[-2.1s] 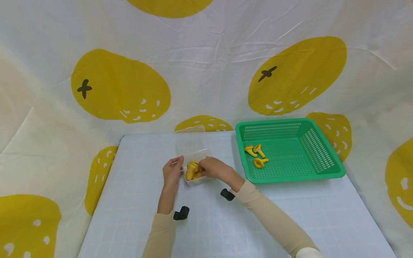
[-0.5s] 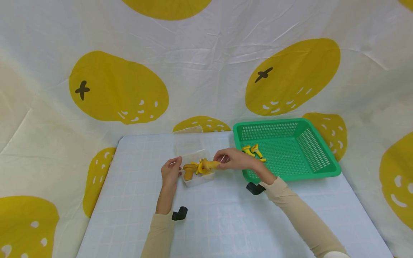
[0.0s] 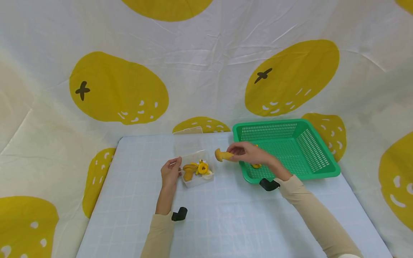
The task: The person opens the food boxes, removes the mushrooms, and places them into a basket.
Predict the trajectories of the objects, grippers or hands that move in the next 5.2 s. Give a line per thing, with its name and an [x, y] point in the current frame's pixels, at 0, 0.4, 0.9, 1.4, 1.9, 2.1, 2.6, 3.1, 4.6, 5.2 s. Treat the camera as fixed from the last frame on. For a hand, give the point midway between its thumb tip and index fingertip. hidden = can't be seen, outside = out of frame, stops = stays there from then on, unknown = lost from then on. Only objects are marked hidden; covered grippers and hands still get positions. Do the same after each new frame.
slim tan porcini mushroom: [223, 155] [237, 148] [254, 143] [267, 144] [271, 149] [272, 150] [272, 152] stops
right hand: [228, 158] [242, 150] [259, 144] [270, 146] [275, 150] [276, 151] [276, 152] [271, 150] [223, 150] [201, 155]

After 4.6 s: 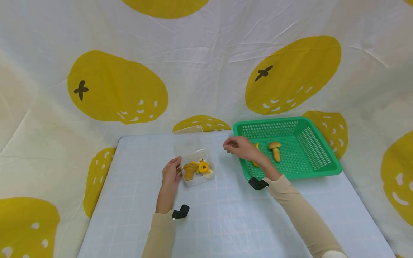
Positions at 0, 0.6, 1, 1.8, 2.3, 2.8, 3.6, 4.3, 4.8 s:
thick brown porcini mushroom: [190, 171] [190, 171] [190, 171] [190, 172] [191, 172] [192, 165] [210, 154] [232, 148] [247, 144]
right hand: [224, 149] [201, 154] [190, 162] [187, 169] [188, 174] [188, 167] [209, 155] [234, 146] [250, 142]

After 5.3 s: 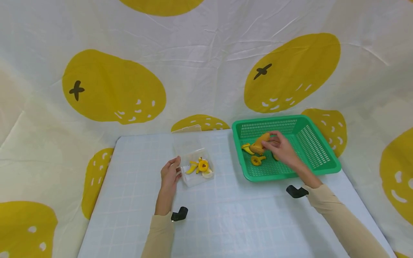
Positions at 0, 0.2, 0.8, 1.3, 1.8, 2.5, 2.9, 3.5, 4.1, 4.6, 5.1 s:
thick brown porcini mushroom: [260, 144] [264, 147] [270, 154] [271, 162] stops
right hand: [266, 139] [270, 141] [273, 149] [272, 157] [266, 152] [238, 149] [221, 154] [203, 160] [197, 168] [200, 168] [203, 168]

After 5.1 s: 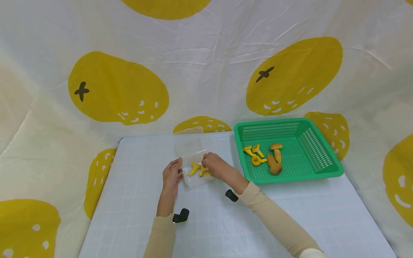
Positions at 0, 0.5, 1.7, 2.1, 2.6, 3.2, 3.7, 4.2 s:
deep yellow chanterelle mushroom: [203, 168] [203, 167] [223, 149] [236, 141] [249, 137] [258, 139] [264, 143] [266, 149]
right hand: [204, 169] [201, 168] [226, 148] [241, 141] [253, 136] [262, 137] [268, 142] [268, 141]

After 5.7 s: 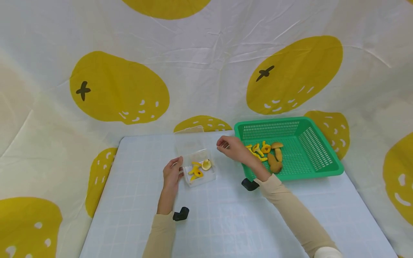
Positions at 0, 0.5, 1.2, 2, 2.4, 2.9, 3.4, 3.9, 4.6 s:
pale yellow chanterelle mushroom: [206, 165] [206, 165] [205, 167] [210, 157] [219, 151] [234, 142] [247, 135] [253, 138] [253, 142]
right hand: [217, 148] [203, 161] [201, 164] [214, 154] [225, 148] [240, 140] [254, 134] [259, 136] [259, 139]

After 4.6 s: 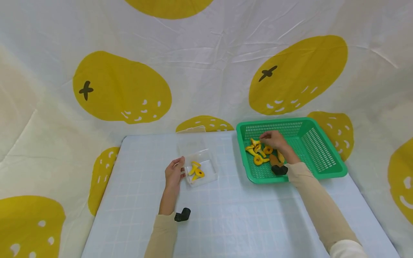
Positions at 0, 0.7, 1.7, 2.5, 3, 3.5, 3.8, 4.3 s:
right hand: [261, 140] [252, 136] [214, 149] [194, 167] [194, 172] [195, 174] [196, 176] [198, 174]

